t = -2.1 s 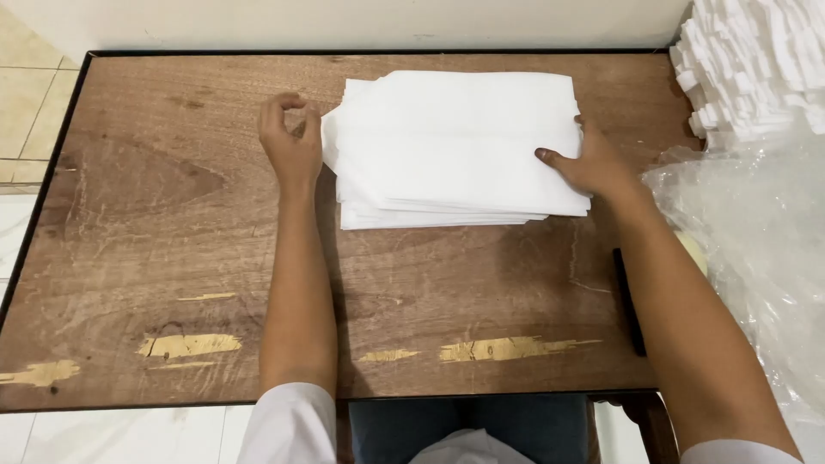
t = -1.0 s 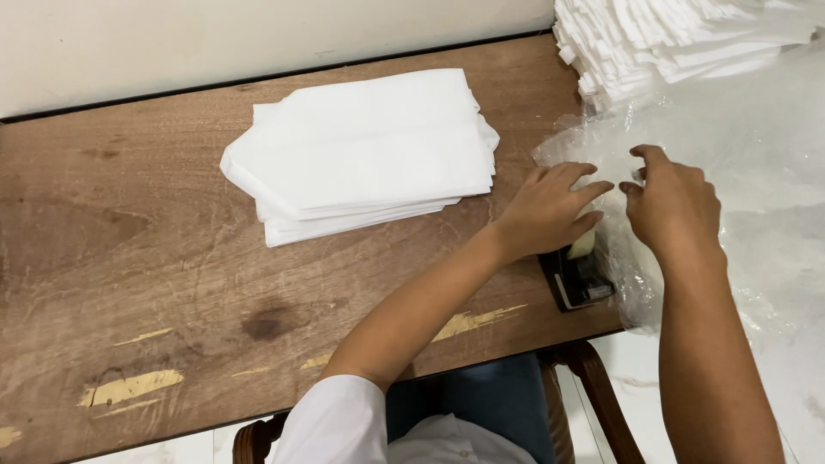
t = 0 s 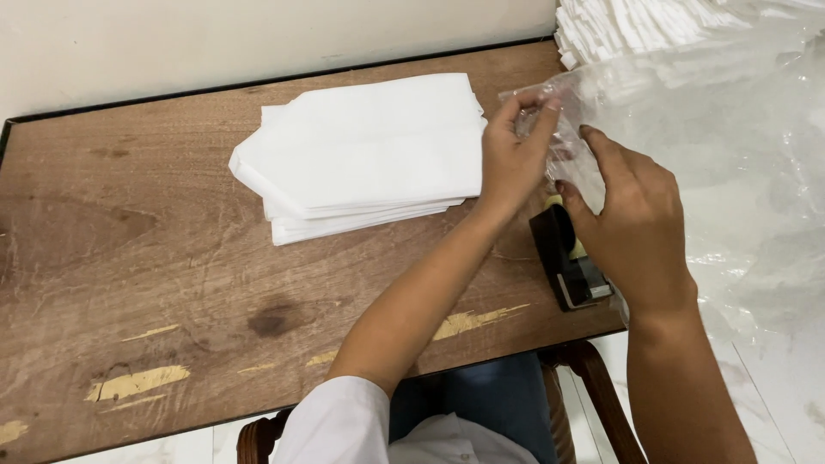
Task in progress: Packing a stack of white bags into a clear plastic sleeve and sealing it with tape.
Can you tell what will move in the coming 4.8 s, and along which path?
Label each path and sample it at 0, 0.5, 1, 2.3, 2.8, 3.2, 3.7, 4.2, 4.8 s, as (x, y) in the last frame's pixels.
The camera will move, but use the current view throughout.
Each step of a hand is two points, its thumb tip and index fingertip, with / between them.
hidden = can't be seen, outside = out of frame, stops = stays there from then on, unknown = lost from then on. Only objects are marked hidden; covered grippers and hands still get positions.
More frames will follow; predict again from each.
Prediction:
clear plastic sleeve: (677, 161) (523, 158) (293, 156) (144, 221) (144, 220) (143, 223) (130, 229) (115, 231) (115, 231)
left hand: (555, 103)/(556, 102) (394, 60)/(398, 49) (65, 186)/(50, 172) (219, 286)/(201, 257) (154, 287)/(178, 270) (134, 300)/(129, 273) (235, 294)/(209, 266) (303, 293)/(293, 273) (330, 218)/(330, 221)
right hand: (568, 177)/(585, 130) (491, 217)/(492, 157) (297, 185)/(248, 184) (220, 230)/(206, 224) (237, 232)/(234, 232) (240, 201)/(235, 203) (218, 251)/(196, 239) (295, 127)/(288, 109) (344, 105)/(333, 85)

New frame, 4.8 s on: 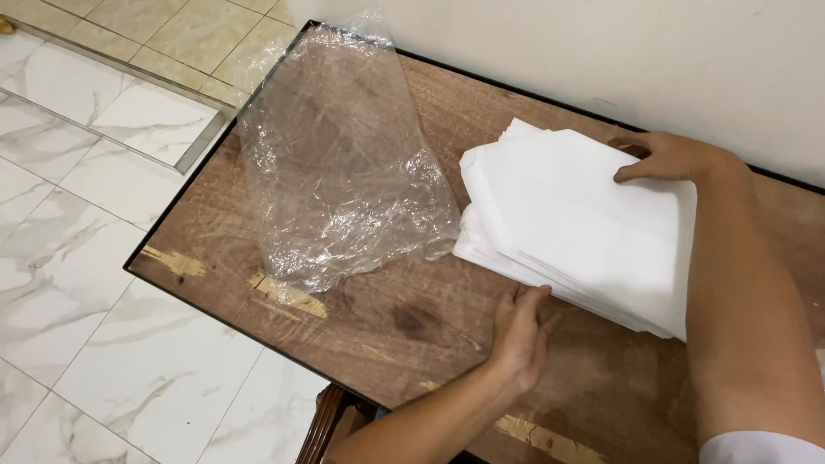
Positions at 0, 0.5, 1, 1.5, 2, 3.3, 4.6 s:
stack of white bags: (593, 226) (588, 225) (588, 245) (589, 257) (605, 282) (620, 323) (610, 314)
left hand: (546, 287)/(526, 275) (565, 269)/(546, 275) (555, 254)/(506, 239) (535, 260)/(502, 240) (538, 265)/(508, 251) (660, 306)/(579, 269) (391, 273)/(379, 246)
right hand: (619, 177)/(611, 145) (615, 174)/(606, 158) (615, 188)/(599, 180) (624, 202)/(602, 155) (642, 238)/(622, 180) (570, 326)/(615, 223) (580, 324)/(585, 233)

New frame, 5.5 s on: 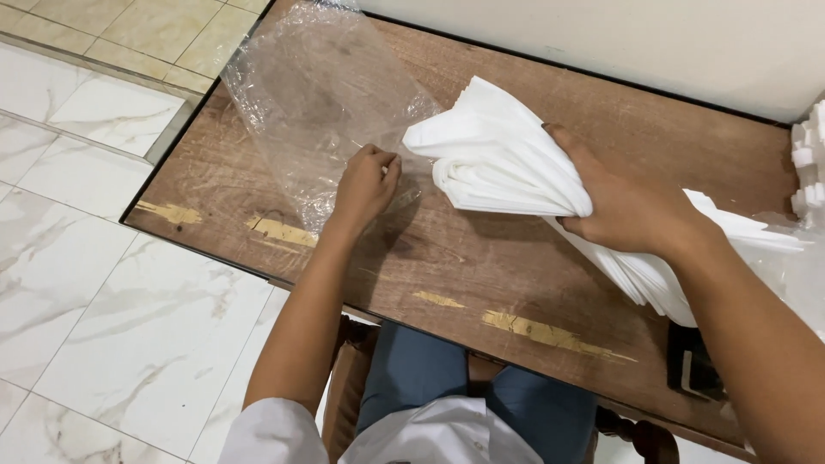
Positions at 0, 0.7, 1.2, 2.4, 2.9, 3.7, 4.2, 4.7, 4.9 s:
stack of white bags: (599, 206) (574, 229) (542, 213) (491, 166) (501, 177) (497, 154) (478, 148) stops
clear plastic sleeve: (329, 113) (351, 122) (360, 134) (484, 127) (520, 148) (534, 161) (519, 160) stops
left hand: (398, 159)/(400, 173) (395, 123)/(397, 122) (454, 117)/(454, 111) (629, 224)/(627, 185) (480, 171)/(436, 172) (465, 212)/(471, 199) (552, 260)/(543, 221) (506, 238)/(490, 231) (505, 235)/(496, 222)
right hand: (562, 223)/(550, 128) (540, 252)/(506, 169) (513, 233)/(496, 147) (490, 192)/(498, 164) (491, 164)/(500, 137) (478, 125)/(513, 53) (453, 104)/(507, 33) (494, 47)/(525, 41) (510, 59)/(523, 48)

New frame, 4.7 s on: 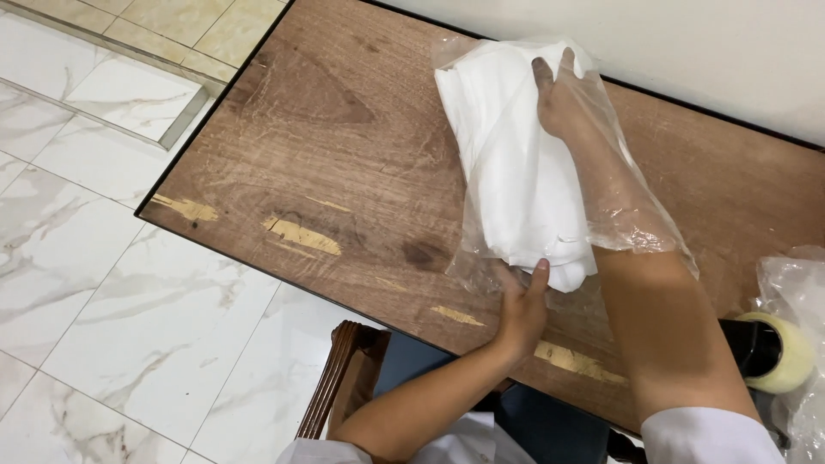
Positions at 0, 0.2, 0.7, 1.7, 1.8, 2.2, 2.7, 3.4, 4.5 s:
stack of white bags: (522, 165) (521, 167) (532, 169) (551, 183) (551, 183) (550, 184) (547, 179) (544, 177) (538, 167)
clear plastic sleeve: (548, 168) (550, 169) (548, 174) (551, 188) (551, 185) (545, 186) (541, 181) (540, 179) (536, 173)
left hand: (539, 259)/(519, 249) (537, 255)/(525, 238) (521, 273)/(516, 263) (550, 335)/(550, 318) (535, 321)/(534, 307) (491, 285)/(486, 273) (492, 283)/(481, 277) (479, 278)/(473, 284) (486, 288)/(478, 283)
right hand: (543, 57)/(573, 51) (554, 69)/(567, 57) (547, 143)/(546, 127) (591, 302)/(594, 272) (591, 294)/(600, 279) (590, 288)/(597, 278) (578, 280)/(586, 270) (563, 282)/(576, 278) (542, 294)/(542, 271)

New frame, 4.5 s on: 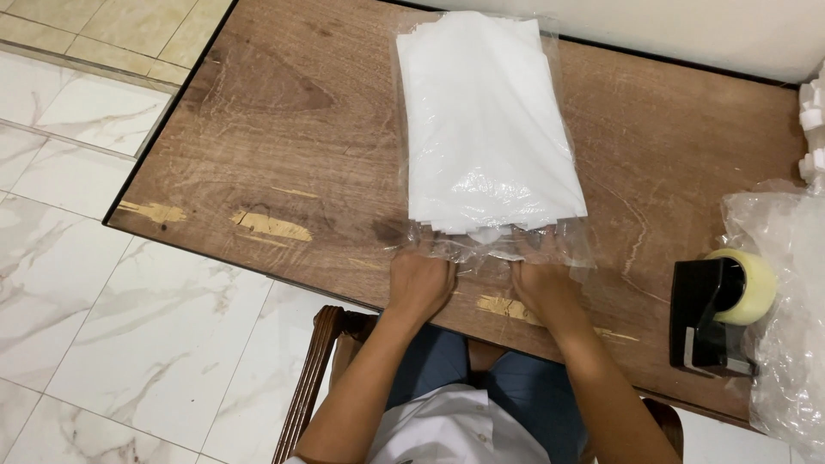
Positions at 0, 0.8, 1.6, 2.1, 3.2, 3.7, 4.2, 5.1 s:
left hand: (452, 256)/(446, 253) (451, 258)/(448, 253) (465, 252)/(449, 247) (457, 233)/(442, 264) (455, 255)/(447, 259) (426, 284)/(430, 271) (434, 277)/(444, 252) (453, 286)/(450, 244)
right hand: (509, 256)/(509, 235) (512, 273)/(528, 247) (505, 272)/(517, 235) (508, 274)/(517, 229) (509, 274)/(525, 234) (512, 288)/(510, 262) (547, 336)/(564, 330) (533, 290)/(526, 270)

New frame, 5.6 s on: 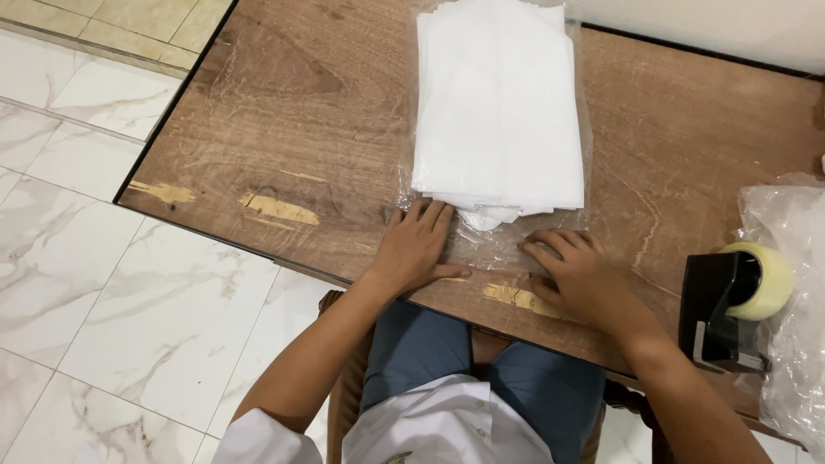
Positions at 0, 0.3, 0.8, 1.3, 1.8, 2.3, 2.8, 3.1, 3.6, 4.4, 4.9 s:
left hand: (462, 277)/(450, 209) (444, 261)/(452, 224) (436, 250)/(445, 236) (434, 236)/(444, 225) (422, 227)/(442, 214) (415, 263)/(420, 213) (425, 222)/(423, 225) (417, 190)/(425, 201) (420, 172)/(428, 182) (420, 174)/(422, 171) (418, 165)/(417, 163)
right hand: (533, 280)/(523, 250) (533, 267)/(524, 255) (523, 273)/(521, 253) (548, 234)/(540, 226) (562, 258)/(559, 237) (577, 227)/(567, 219) (580, 216)/(590, 212) (589, 206)/(589, 206) (577, 195)/(582, 191) (575, 188)/(582, 189) (567, 189)/(580, 189)

